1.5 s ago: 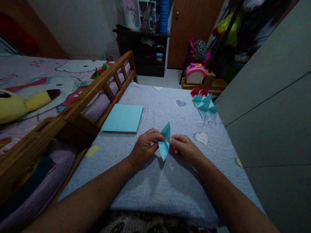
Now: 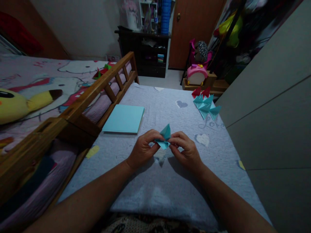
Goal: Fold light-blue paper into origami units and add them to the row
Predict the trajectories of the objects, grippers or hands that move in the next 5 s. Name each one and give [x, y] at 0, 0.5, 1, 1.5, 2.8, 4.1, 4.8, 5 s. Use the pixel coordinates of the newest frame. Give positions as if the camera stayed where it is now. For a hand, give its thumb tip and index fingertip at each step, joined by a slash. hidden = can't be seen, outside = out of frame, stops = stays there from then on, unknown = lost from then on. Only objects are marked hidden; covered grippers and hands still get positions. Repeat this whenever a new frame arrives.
light-blue folded origami paper: [164, 138] [164, 139] [164, 140] [164, 140] [169, 142] [171, 145] stops
left hand: [162, 142]/[165, 142] [162, 143]/[165, 143] [162, 143]/[164, 143] [162, 143]/[164, 142] [166, 148]/[169, 150] [170, 152]/[170, 154] [170, 154]/[170, 156] [172, 154]/[171, 156]
right hand: [171, 145]/[166, 144] [171, 145]/[164, 144] [172, 144]/[166, 144] [172, 144]/[165, 145] [171, 140]/[171, 137] [175, 136]/[174, 143] [174, 136]/[174, 140] [175, 135]/[175, 139]

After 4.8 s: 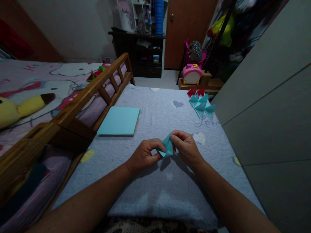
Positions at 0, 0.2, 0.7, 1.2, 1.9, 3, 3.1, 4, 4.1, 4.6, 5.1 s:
left hand: [166, 154]/[166, 157] [167, 154]/[167, 157] [168, 154]/[165, 156] [166, 155]/[168, 156] [165, 156]/[167, 157] [163, 159]/[163, 149] [167, 159]/[162, 149] [158, 149]/[163, 149] stops
right hand: [169, 136]/[170, 140] [170, 135]/[171, 139] [171, 140]/[167, 132] [169, 141]/[168, 138] [169, 136]/[168, 137] [169, 145]/[167, 146] [169, 145]/[167, 146] [170, 143]/[169, 144] stops

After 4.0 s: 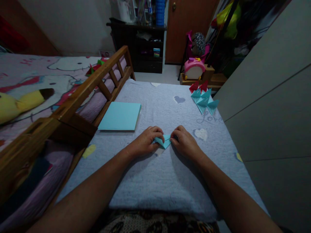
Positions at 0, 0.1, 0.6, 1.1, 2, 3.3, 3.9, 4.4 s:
light-blue folded origami paper: [165, 142] [165, 142] [165, 142] [165, 142] [166, 141] [165, 141] [166, 136] [164, 132]
left hand: [159, 144]/[165, 144] [159, 144]/[164, 144] [159, 144]/[165, 145] [160, 143]/[165, 145] [159, 144]/[164, 145] [160, 143]/[164, 145] [160, 141]/[164, 142] [161, 138]/[164, 135]
right hand: [171, 139]/[171, 140] [173, 138]/[171, 140] [172, 138]/[171, 139] [172, 138]/[172, 138] [176, 133]/[176, 134] [171, 139]/[171, 123] [176, 131]/[176, 121] [170, 132]/[177, 125]

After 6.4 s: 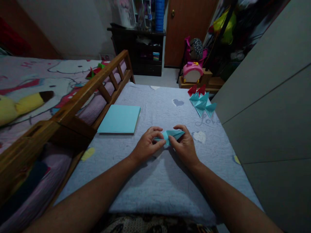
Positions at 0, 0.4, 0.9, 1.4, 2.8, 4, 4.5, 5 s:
light-blue folded origami paper: [168, 137] [168, 140] [165, 142] [162, 140] stops
left hand: [165, 141]/[163, 142] [162, 141]/[163, 141] [162, 140]/[164, 142] [158, 140]/[158, 141] [153, 139]/[154, 139] stops
right hand: [170, 137]/[173, 130] [174, 135]/[174, 135] [169, 141]/[166, 145] [166, 144]/[165, 143] [166, 143]/[160, 144] [165, 146]/[160, 147] [162, 149]/[158, 146] [158, 154]/[154, 145]

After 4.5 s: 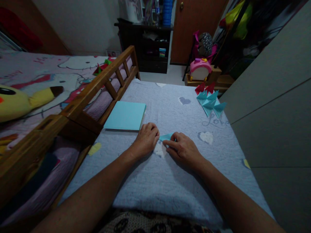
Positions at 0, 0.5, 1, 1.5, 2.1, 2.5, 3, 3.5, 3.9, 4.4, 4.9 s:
left hand: [159, 135]/[159, 137] [158, 135]/[158, 136] [155, 137]/[159, 138] [157, 136]/[159, 137] [157, 136]/[159, 137] [157, 136]/[159, 137] [163, 141]/[164, 141] [162, 139]/[161, 136] [158, 138]/[161, 134] stops
right hand: [168, 148]/[163, 145] [163, 153]/[159, 144] [163, 152]/[160, 143] [163, 152]/[160, 144] [166, 153]/[164, 148] [168, 155]/[168, 150] [172, 148]/[170, 150] [172, 146]/[170, 149] [168, 153]/[165, 147] [164, 156]/[162, 145] [174, 157]/[174, 158]

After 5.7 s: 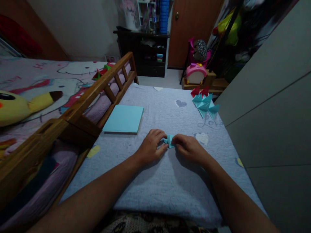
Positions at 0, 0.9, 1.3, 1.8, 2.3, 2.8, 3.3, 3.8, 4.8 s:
light-blue folded origami paper: [169, 140] [174, 142] [172, 142] [174, 143] [174, 146] [172, 144] [171, 143] [171, 141] [170, 141]
left hand: [167, 145]/[168, 141] [170, 148]/[173, 146] [167, 141]/[169, 138] [169, 143]/[170, 144] [169, 146]/[166, 150] [167, 146]/[164, 150] [164, 145]/[163, 149] [164, 144]/[163, 148] [167, 142]/[168, 146]
right hand: [178, 146]/[173, 146] [178, 143]/[181, 142] [177, 143]/[178, 139] [169, 140]/[172, 143] [172, 138]/[174, 142] [186, 128]/[184, 128] [170, 136]/[172, 140] [172, 134]/[171, 137] [174, 136]/[171, 140]

